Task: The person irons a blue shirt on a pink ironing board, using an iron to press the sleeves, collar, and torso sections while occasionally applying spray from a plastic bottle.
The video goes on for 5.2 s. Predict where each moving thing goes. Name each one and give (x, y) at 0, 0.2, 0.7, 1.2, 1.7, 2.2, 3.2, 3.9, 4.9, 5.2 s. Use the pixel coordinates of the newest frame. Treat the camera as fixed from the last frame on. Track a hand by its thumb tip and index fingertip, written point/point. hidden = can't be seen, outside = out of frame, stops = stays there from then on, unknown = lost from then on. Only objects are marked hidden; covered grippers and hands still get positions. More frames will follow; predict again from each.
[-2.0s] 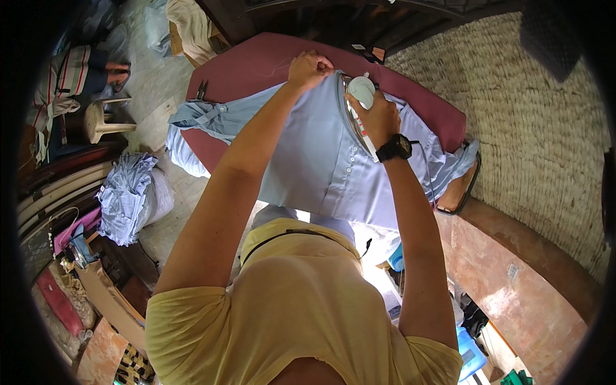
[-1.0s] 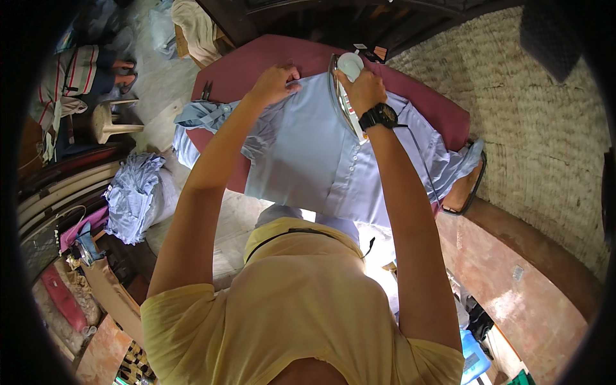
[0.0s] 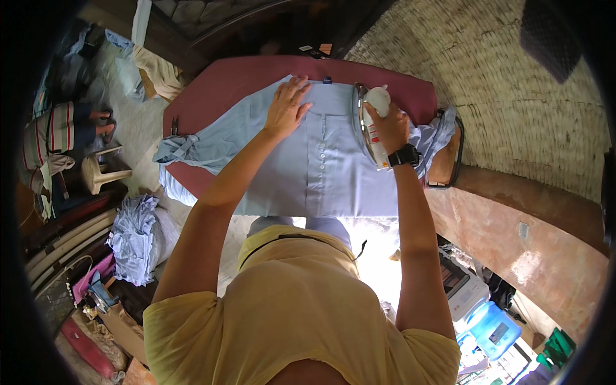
white clothes iron: (373, 123) (369, 119) (368, 118) (389, 87) (373, 95) (364, 85) (329, 71) (369, 102) (361, 123) (364, 190)
left hand: (308, 97)/(307, 82) (306, 57)/(290, 48) (332, 43)/(326, 42) (273, 96)/(280, 83) (287, 81)/(282, 78) (287, 78)/(281, 76) (267, 71)/(268, 71) (268, 70)/(269, 72) (321, 133)/(314, 109) (328, 102)/(315, 88)
right hand: (365, 106)/(384, 112) (361, 101)/(381, 111) (360, 101)/(380, 114) (379, 63)/(397, 71) (362, 99)/(372, 82) (357, 88)/(363, 69) (321, 77)/(326, 58) (355, 83)/(377, 86) (352, 107)/(373, 114) (356, 187)/(374, 183)

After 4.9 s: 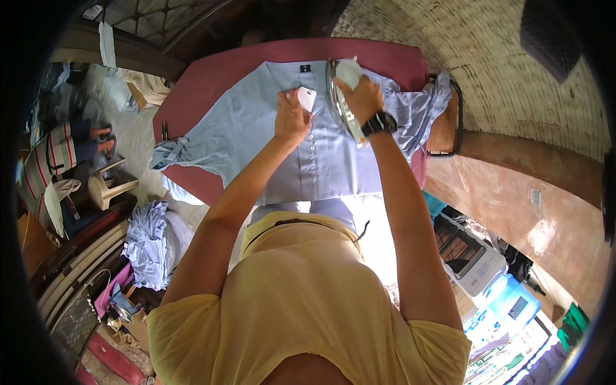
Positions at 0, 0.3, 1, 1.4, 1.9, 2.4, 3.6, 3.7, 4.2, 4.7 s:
white clothes iron: (346, 98) (359, 167) (277, 142) (244, 117) (250, 141) (359, 162) (380, 147) (377, 135) (431, 208) (446, 137)
light blue buttoned shirt with tag: (314, 140) (314, 140) (314, 135) (314, 137) (313, 128) (310, 135) (310, 135) (310, 135) (310, 132) (288, 135)
left hand: (308, 114)/(297, 92) (309, 82)/(295, 70) (242, 90)/(233, 84) (226, 100)/(219, 98) (222, 98)/(215, 94) (286, 133)/(279, 109) (283, 132)/(277, 108) (282, 131)/(277, 107) (227, 108)/(215, 99) (157, 124)/(152, 126)
right hand: (333, 83)/(358, 88) (350, 164)/(369, 158) (274, 121)/(294, 126) (234, 98)/(253, 106) (240, 119)/(262, 124) (361, 141)/(366, 147) (375, 129)/(382, 140) (372, 117)/(379, 130) (436, 184)/(436, 186) (445, 109)/(449, 122)

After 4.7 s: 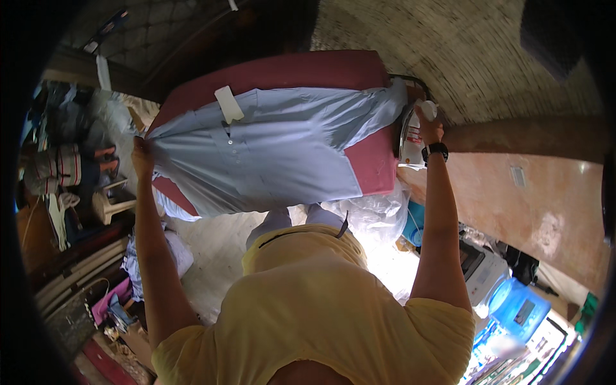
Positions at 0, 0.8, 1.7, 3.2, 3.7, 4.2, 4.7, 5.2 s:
white clothes iron: (416, 135) (409, 125) (409, 125) (409, 125) (409, 125) (409, 125) (407, 119) (278, 127)
light blue buttoned shirt with tag: (262, 149) (229, 156) (213, 161) (232, 157) (222, 155) (222, 155) (222, 155) (227, 160)
left hand: (147, 139)/(143, 141) (239, 106)/(239, 99) (255, 120)/(252, 115) (276, 103)/(279, 96) (302, 134)/(300, 113) (312, 147)/(312, 123) (275, 109)/(277, 99) (246, 106)/(239, 101)
right hand: (414, 107)/(424, 123) (336, 99)/(352, 101) (344, 128)/(350, 119) (290, 153)/(301, 127) (301, 144)/(305, 125) (400, 122)/(412, 125) (404, 105)/(412, 111) (271, 131)/(294, 127)

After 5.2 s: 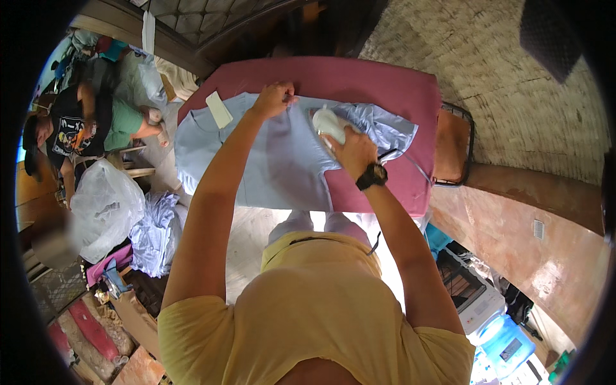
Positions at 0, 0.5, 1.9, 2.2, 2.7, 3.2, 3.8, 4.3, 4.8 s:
white clothes iron: (333, 133) (329, 127) (355, 155) (342, 122) (315, 113) (295, 118) (319, 138) (330, 142) (323, 145)
light blue buttoned shirt with tag: (269, 154) (259, 152) (261, 151) (260, 151) (256, 152) (248, 156) (248, 156) (259, 153) (262, 154)
left hand: (296, 101)/(290, 94) (289, 97)/(279, 95) (288, 100)/(283, 94) (287, 98)/(281, 93) (285, 95)/(278, 89) (275, 86)/(276, 80) (273, 87)/(278, 74) (324, 182)/(316, 174) (322, 183)/(313, 173)
right hand: (325, 136)/(346, 136) (321, 127)/(339, 124) (353, 154)/(369, 155) (338, 114)/(354, 117) (308, 104)/(324, 106) (292, 111)/(311, 110) (313, 140)/(331, 134) (324, 146)/(343, 148) (317, 151)/(336, 152)

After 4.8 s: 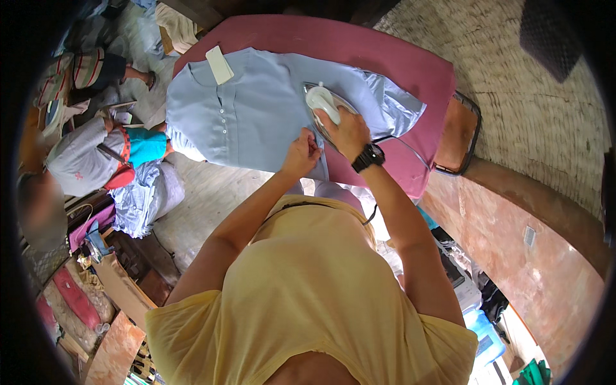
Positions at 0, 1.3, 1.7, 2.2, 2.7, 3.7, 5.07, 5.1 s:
white clothes iron: (328, 111) (336, 92) (321, 106) (320, 86) (354, 85) (458, 138) (460, 148) (460, 148)
light blue buttoned shirt with tag: (260, 114) (247, 115) (243, 116) (257, 112) (268, 107) (268, 109) (216, 117) (213, 123)
left hand: (319, 150)/(310, 139) (322, 149)/(312, 142) (321, 149)/(313, 142) (320, 150)/(313, 143) (315, 150)/(309, 144) (322, 153)/(315, 142) (178, 102)/(175, 97) (179, 114)/(176, 109)
right hand: (320, 116)/(339, 120) (329, 78)/(347, 82) (313, 87)/(328, 90) (313, 76)/(330, 80) (341, 87)/(356, 97) (468, 123)/(465, 134) (342, 85)/(343, 77) (349, 97)/(351, 88)

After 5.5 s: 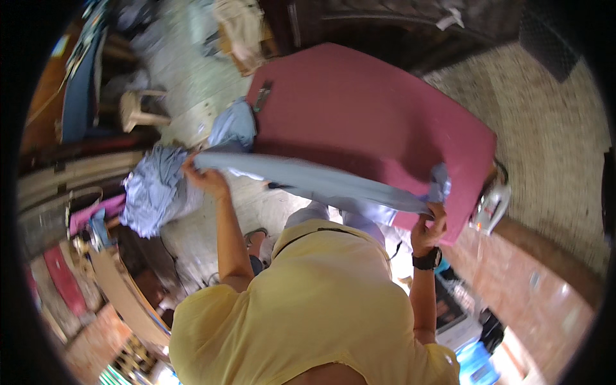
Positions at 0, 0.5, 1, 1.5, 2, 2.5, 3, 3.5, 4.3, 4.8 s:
light blue buttoned shirt with tag: (318, 180) (415, 220) (390, 167) (421, 195) (415, 181) (362, 189) (246, 175) (173, 95) (331, 126) (346, 125)
left hand: (204, 159)/(196, 157) (335, 1)/outside (395, 137)/(404, 125) (439, 172)/(441, 165) (417, 232)/(417, 231) (343, 311)/(341, 276) (89, 218)/(93, 199) (55, 282)/(48, 264) (319, 206)/(311, 199) (378, 184)/(371, 174)
right hand: (427, 212)/(426, 203) (457, 286)/(454, 286) (431, 267)/(425, 271) (459, 271)/(458, 273) (432, 249)/(436, 241) (436, 125)/(448, 102) (420, 57)/(418, 46) unknown

